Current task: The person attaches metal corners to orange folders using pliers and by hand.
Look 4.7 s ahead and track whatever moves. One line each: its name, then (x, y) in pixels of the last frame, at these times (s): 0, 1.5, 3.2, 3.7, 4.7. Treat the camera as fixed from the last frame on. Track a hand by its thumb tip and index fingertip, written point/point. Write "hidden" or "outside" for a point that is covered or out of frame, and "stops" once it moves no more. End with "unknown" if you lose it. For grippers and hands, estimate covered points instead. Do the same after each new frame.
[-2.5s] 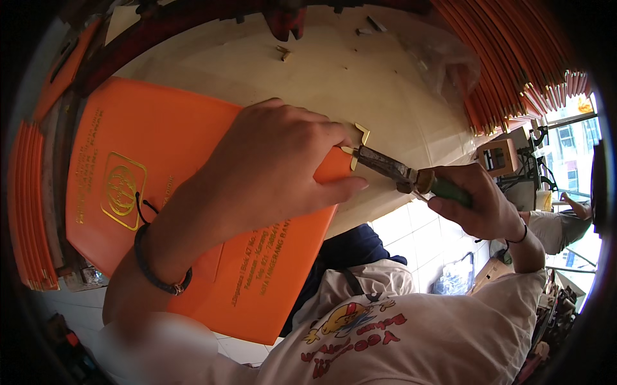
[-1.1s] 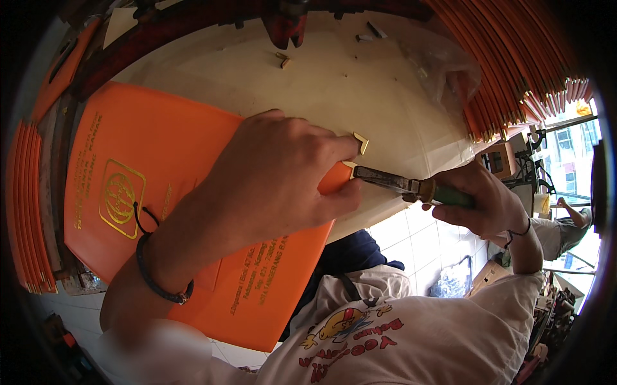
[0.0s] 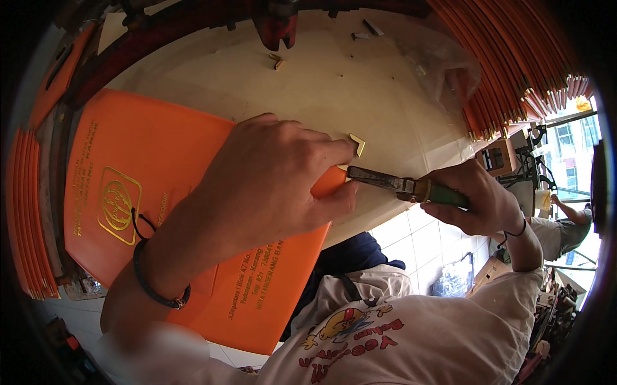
green-handled pliers: (409, 187) (410, 185) (408, 197) (404, 193) (402, 200)
left hand: (347, 189)/(324, 170) (334, 190)/(331, 159) (335, 191)/(338, 152) (333, 188)/(336, 151) (338, 195)/(337, 154)
right hand: (428, 212)/(424, 195) (433, 205)/(419, 191) (436, 221)/(418, 209) (426, 215)/(419, 200) (434, 221)/(421, 222)

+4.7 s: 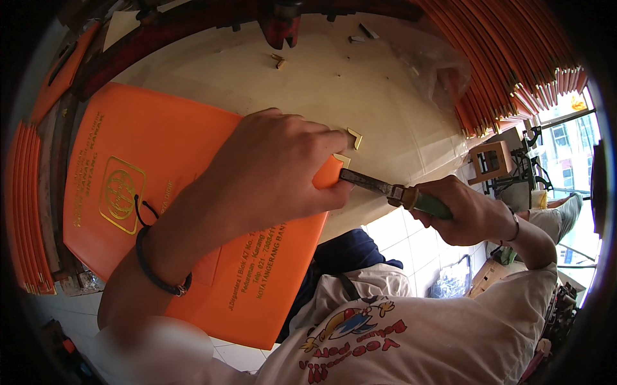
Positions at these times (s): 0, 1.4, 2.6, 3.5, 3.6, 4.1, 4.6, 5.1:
orange folder with gold print: (185, 197) (188, 193) (179, 253) (186, 259) (180, 254) (165, 245) (163, 245) (161, 236)
green-handled pliers: (399, 194) (422, 116) (385, 81) stops
gold metal corner: (344, 162) (343, 162) (324, 260) (318, 256) (311, 257) (280, 279) (282, 279) (279, 283)
left hand: (339, 186)/(338, 147) (339, 180)/(335, 151) (322, 269)/(316, 253) (304, 265)/(281, 250) (298, 269)/(273, 253) (270, 295)/(244, 268) (269, 294)/(251, 283) (227, 311)/(238, 283)
right hand: (432, 214)/(419, 215) (450, 146)/(428, 125) (392, 105)/(402, 84) stops

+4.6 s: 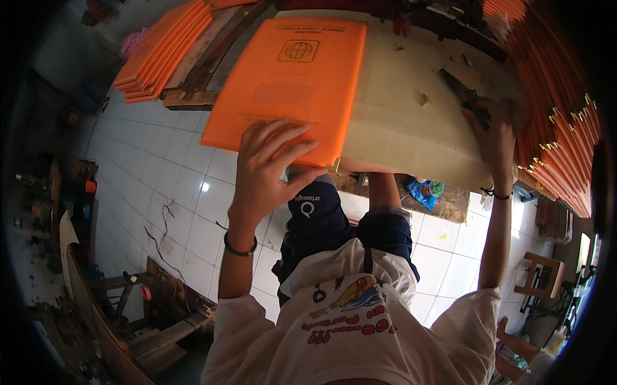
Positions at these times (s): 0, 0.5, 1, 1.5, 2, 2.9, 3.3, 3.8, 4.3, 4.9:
orange folder with gold print: (287, 89) (290, 85) (293, 83) (292, 88) (290, 87) (289, 83) (289, 88) (288, 94) (287, 100) (287, 101)
green-handled pliers: (467, 96) (466, 96) (464, 97) (465, 98) (470, 97) (477, 98) (490, 135) (426, 166) (374, 212) (368, 215)
gold metal corner: (335, 166) (331, 168) (328, 175) (307, 183) (308, 173) (305, 169) (309, 174) (311, 174) (313, 178) (320, 185)
left hand: (318, 175)/(316, 149) (286, 154)/(304, 153) (289, 145)/(287, 135) (273, 145)/(275, 136) (264, 164)/(267, 149) (295, 169)/(256, 139) (308, 178)/(272, 139) (315, 180)/(285, 142) (318, 185)/(293, 145) (316, 189)/(295, 152)
right hand: (468, 111)/(479, 104) (468, 112)/(479, 104) (467, 114)/(479, 107) (468, 115)/(478, 106) (472, 113)/(482, 104) (480, 113)/(491, 109) (501, 153)/(501, 147) (437, 185)/(430, 191) (382, 244)/(372, 217) (379, 243)/(371, 221)

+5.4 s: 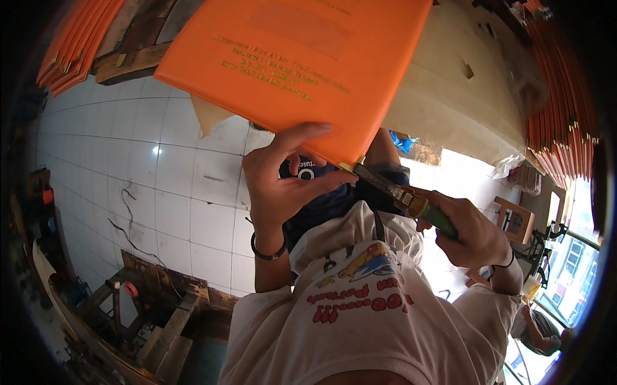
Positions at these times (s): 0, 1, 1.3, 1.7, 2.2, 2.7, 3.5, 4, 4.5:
orange folder with gold print: (299, 48) (302, 39) (302, 40) (300, 39) (300, 39) (298, 42) (295, 48) (296, 45) (306, 38)
green-handled pliers: (408, 200) (406, 196) (402, 197) (401, 196) (404, 196) (407, 192) (404, 187) (402, 186) (410, 188)
gold metal corner: (353, 167) (345, 164) (344, 164) (341, 163) (342, 167) (343, 169) (344, 169) (344, 167) (341, 157)
right hand: (438, 233)/(408, 190) (420, 225)/(413, 197) (410, 223)/(406, 206) (409, 220)/(404, 206) (419, 227)/(403, 220) (428, 226)/(408, 221) (419, 222)/(411, 190) (416, 210)/(407, 188) (439, 219)/(408, 200)

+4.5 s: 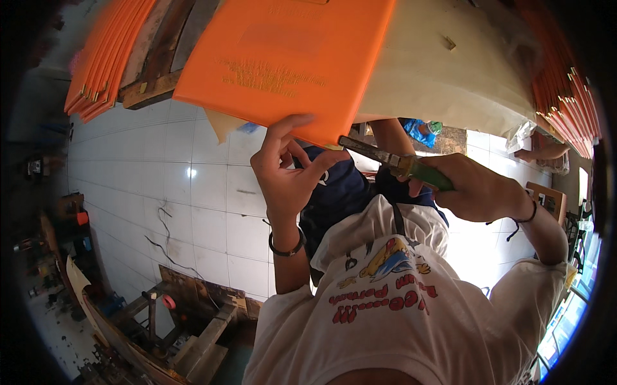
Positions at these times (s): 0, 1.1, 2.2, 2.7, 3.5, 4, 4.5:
orange folder with gold print: (285, 48) (320, 34) (319, 41) stops
green-handled pliers: (397, 162) (511, 56) stops
gold metal corner: (337, 146) (384, 141) (387, 149) (387, 147) (383, 144) (382, 143) (386, 146)
left hand: (347, 155)/(307, 118) (385, 148)/(351, 111) (366, 143)/(346, 116) (366, 147)/(348, 120) (372, 157)/(370, 124) (377, 153)/(356, 116) (369, 148)/(361, 122)
right hand: (447, 198)/(413, 181) (457, 99)/(469, 77) (379, 165)/(396, 136) (385, 160)/(391, 136) (386, 153)/(387, 135) (390, 154)/(399, 131) (399, 138)/(397, 126)

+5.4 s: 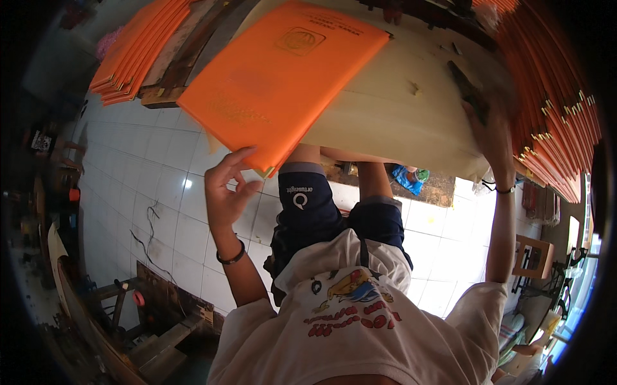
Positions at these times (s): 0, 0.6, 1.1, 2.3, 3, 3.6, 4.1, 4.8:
orange folder with gold print: (275, 77) (267, 88) (262, 96) (263, 101) (258, 103) stops
green-handled pliers: (469, 93) (432, 125) (353, 189) (333, 208) (335, 212) (339, 213) (338, 211) (345, 214)
gold metal corner: (266, 172) (286, 171) (289, 173) (296, 177) (298, 178) (300, 180) (299, 180) (305, 181)
left hand: (258, 173)/(249, 148) (291, 179)/(270, 150) (297, 182)/(274, 149) (297, 187)/(277, 153) stops
right hand: (467, 105)/(482, 93) (452, 145)/(432, 143) (361, 223)/(375, 218) (346, 250)/(337, 228) (348, 251)/(337, 226) (370, 257)/(337, 206) (363, 251)/(339, 231) (360, 249)/(346, 218)

